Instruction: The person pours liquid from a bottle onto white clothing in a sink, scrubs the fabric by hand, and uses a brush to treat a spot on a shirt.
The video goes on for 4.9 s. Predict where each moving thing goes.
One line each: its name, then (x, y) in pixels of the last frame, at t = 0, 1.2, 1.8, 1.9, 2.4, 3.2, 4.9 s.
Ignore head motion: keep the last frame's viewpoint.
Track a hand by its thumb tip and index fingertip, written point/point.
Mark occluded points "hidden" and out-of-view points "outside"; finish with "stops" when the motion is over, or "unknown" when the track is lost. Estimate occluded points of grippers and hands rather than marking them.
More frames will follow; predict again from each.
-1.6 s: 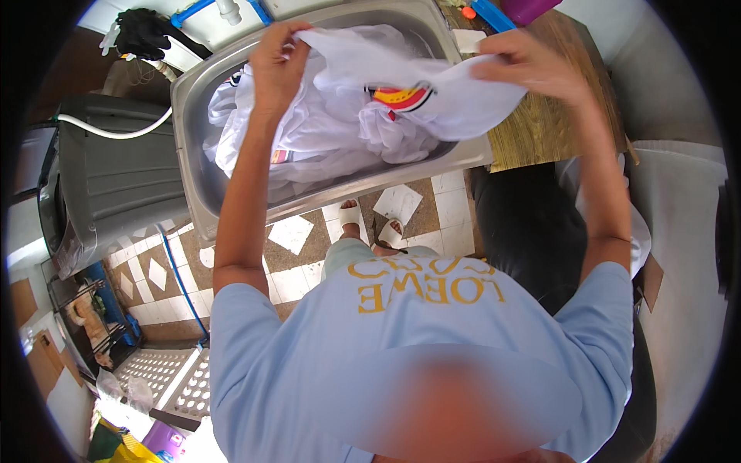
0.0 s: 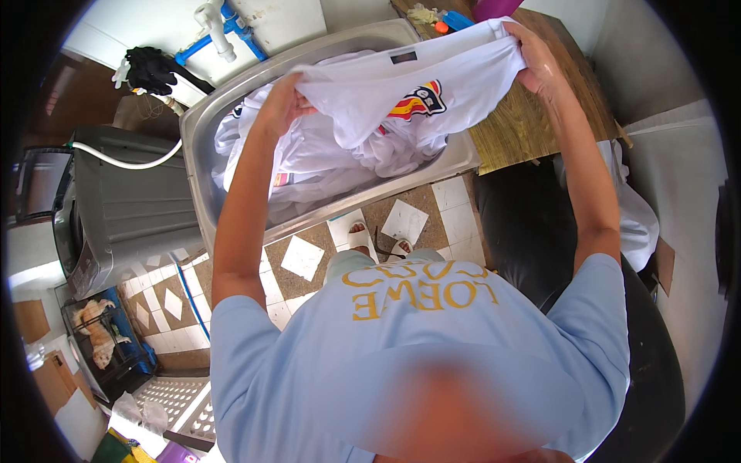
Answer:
white T-shirt with red and yellow logo: (405, 98) (385, 67) (375, 137) (377, 136) (375, 107) (377, 116) (372, 100)
left hand: (300, 71)/(315, 78) outside (355, 94)/(347, 83) (359, 96)/(351, 84) (315, 89)/(304, 73) (366, 69)/(363, 73) (350, 27)/(349, 33)
right hand: (509, 16)/(496, 16) outside (374, 87)/(380, 84) (374, 87)/(379, 83) (394, 41)/(391, 49) (362, 70)/(353, 71) (352, 53)/(345, 30)

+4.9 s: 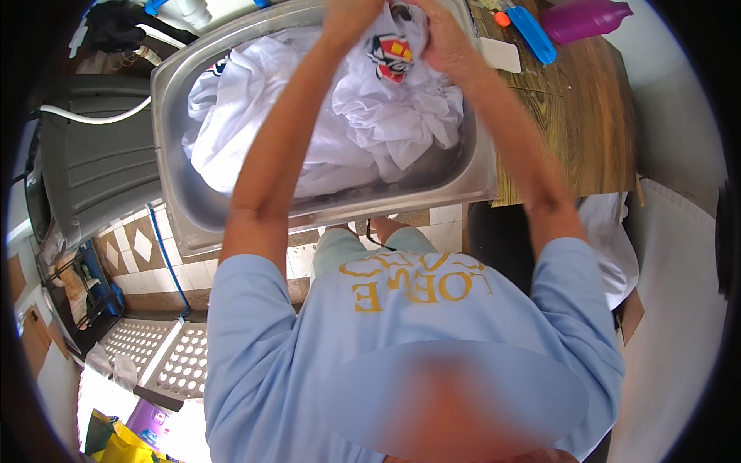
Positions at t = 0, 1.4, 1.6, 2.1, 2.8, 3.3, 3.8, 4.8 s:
white T-shirt with red and yellow logo: (396, 87) (405, 64) (394, 76) (394, 72) (419, 70) (397, 93) (389, 82) (390, 94)
left hand: outside (390, 18)/(402, 10) (466, 67)/(451, 62) outside (442, 10)/(431, 1) (375, 48)/(362, 45) (380, 38)/(375, 31) (370, 36)/(352, 27)
right hand: (386, 22)/outside (461, 8)/(438, 7) (406, 31)/(392, 38) outside outside (409, 54)/(420, 52) (445, 35)/(428, 34) (400, 75)/(419, 67)

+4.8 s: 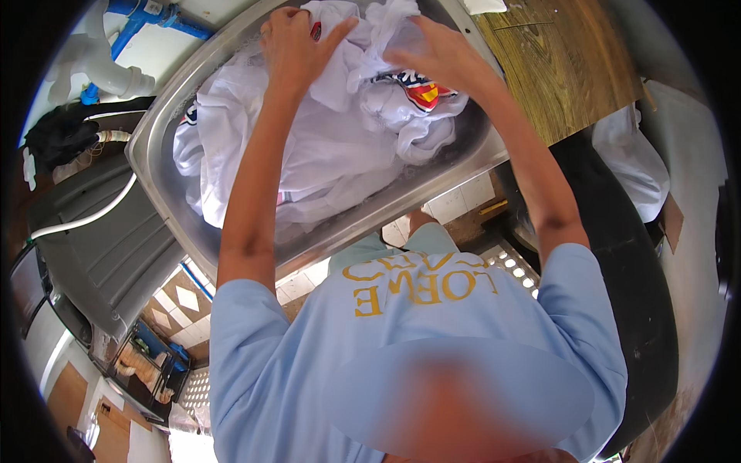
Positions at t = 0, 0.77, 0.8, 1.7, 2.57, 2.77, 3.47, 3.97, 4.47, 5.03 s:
white T-shirt with red and yellow logo: (382, 75) (394, 57) (394, 57) (353, 57) (388, 43) (374, 68) (372, 35) (371, 18) (357, 51) outside
left hand: (335, 22)/(312, 20) (327, 50)/(311, 28) (334, 59)/(321, 37) (332, 75)/(333, 50) (273, 64)/(262, 41) outside/(333, 4) unknown
right hand: (387, 54)/(400, 37) (458, 16)/(437, 16) (459, 13)/(435, 12) (370, 47)/(365, 34) outside (332, 32)/(329, 12) unknown

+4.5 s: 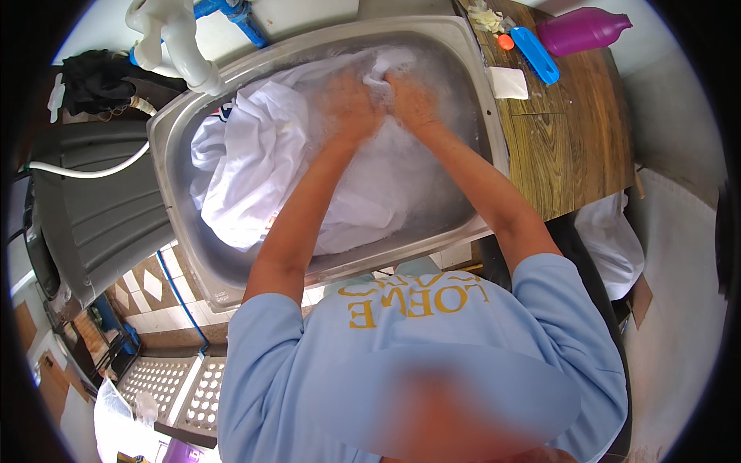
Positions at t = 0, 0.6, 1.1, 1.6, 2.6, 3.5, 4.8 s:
white T-shirt with red and yellow logo: (384, 98) (408, 52) (389, 84) (376, 77) (386, 103) (425, 132) hidden
left hand: (374, 101)/(360, 70) (420, 110)/(337, 54) (358, 53)/(339, 21) (392, 133)/(312, 59) (340, 133)/(326, 101) (445, 154)/(445, 145) unknown
right hand: (386, 94)/(386, 79) outside (427, 83)/(421, 56) (358, 47)/outside (456, 45)/(413, 34) (371, 100)/(367, 113) (351, 89)/(333, 109)

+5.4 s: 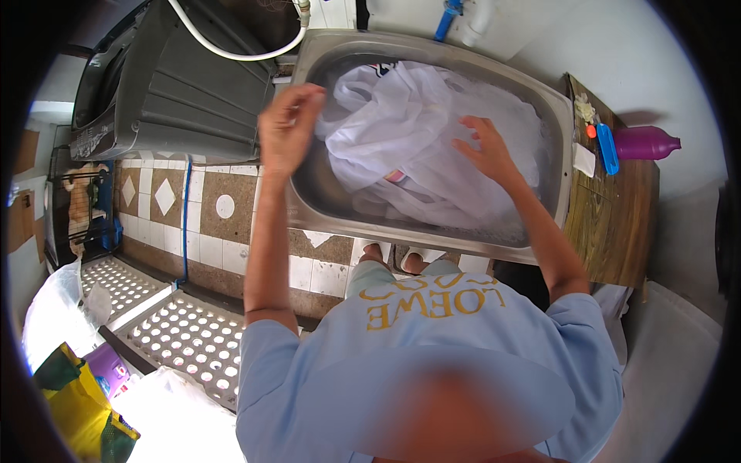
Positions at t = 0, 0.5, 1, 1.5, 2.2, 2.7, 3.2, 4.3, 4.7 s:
white shirt with yellow stain and red tag: (388, 125) (393, 124) (395, 125) (387, 128) (394, 117) (392, 128) (400, 133) (404, 126) (413, 129)
left hand: (314, 97)/(314, 88) (365, 111)/(358, 106) (341, 98)/(340, 98) (319, 74)/(318, 77) (413, 151)/(408, 140) (409, 203)/(413, 196) (378, 149)/(371, 144) (389, 155)/(382, 112) (426, 135)/(419, 105)
right hand: (456, 142)/(462, 122) (441, 94)/(443, 96) (465, 94)/(461, 93) (464, 111)/(458, 111) (463, 103)/(451, 96) (433, 172)/(443, 173) (435, 200)/(444, 202) (459, 172)/(456, 153) (487, 172)/(486, 154)

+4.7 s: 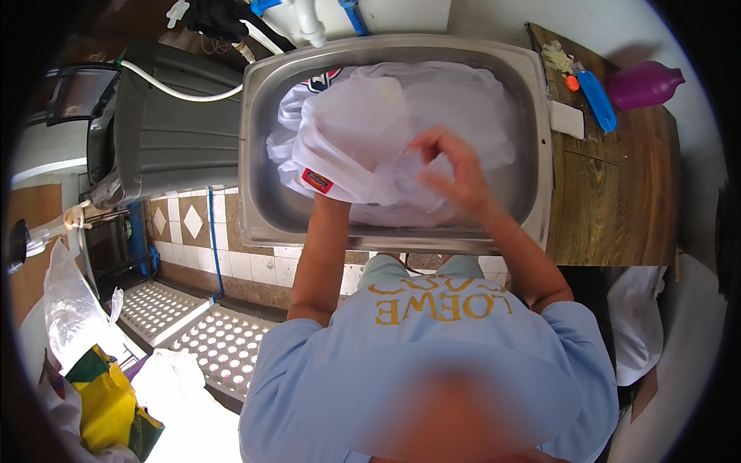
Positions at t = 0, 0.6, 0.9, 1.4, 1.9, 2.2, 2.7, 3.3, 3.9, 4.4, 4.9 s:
white shirt with yellow stain and red tag: (353, 133) (382, 147) (372, 150) (334, 181) (338, 180) (335, 171) (344, 149) (426, 150) (525, 143) (528, 173) (534, 173)
left hand: (358, 138)/(354, 107) (339, 144)/(351, 119) (353, 163)/(341, 130) (351, 194)/(326, 148) (371, 210)/(330, 150) (342, 200)/(324, 150) (345, 169)/(328, 118) (326, 133)/(358, 128) (494, 70)/(505, 46) (500, 119)/(507, 96) (529, 131)/(522, 108)
right hand: (415, 165)/(413, 145) (438, 89)/(433, 91) (433, 90)/(432, 82) (357, 149)/(365, 135) (364, 142)/(367, 137) (389, 118)/(386, 109) (416, 112)/(410, 110) (543, 144)/(536, 140) (601, 223)/(601, 221) (588, 218)/(597, 210) (583, 209)/(586, 203)

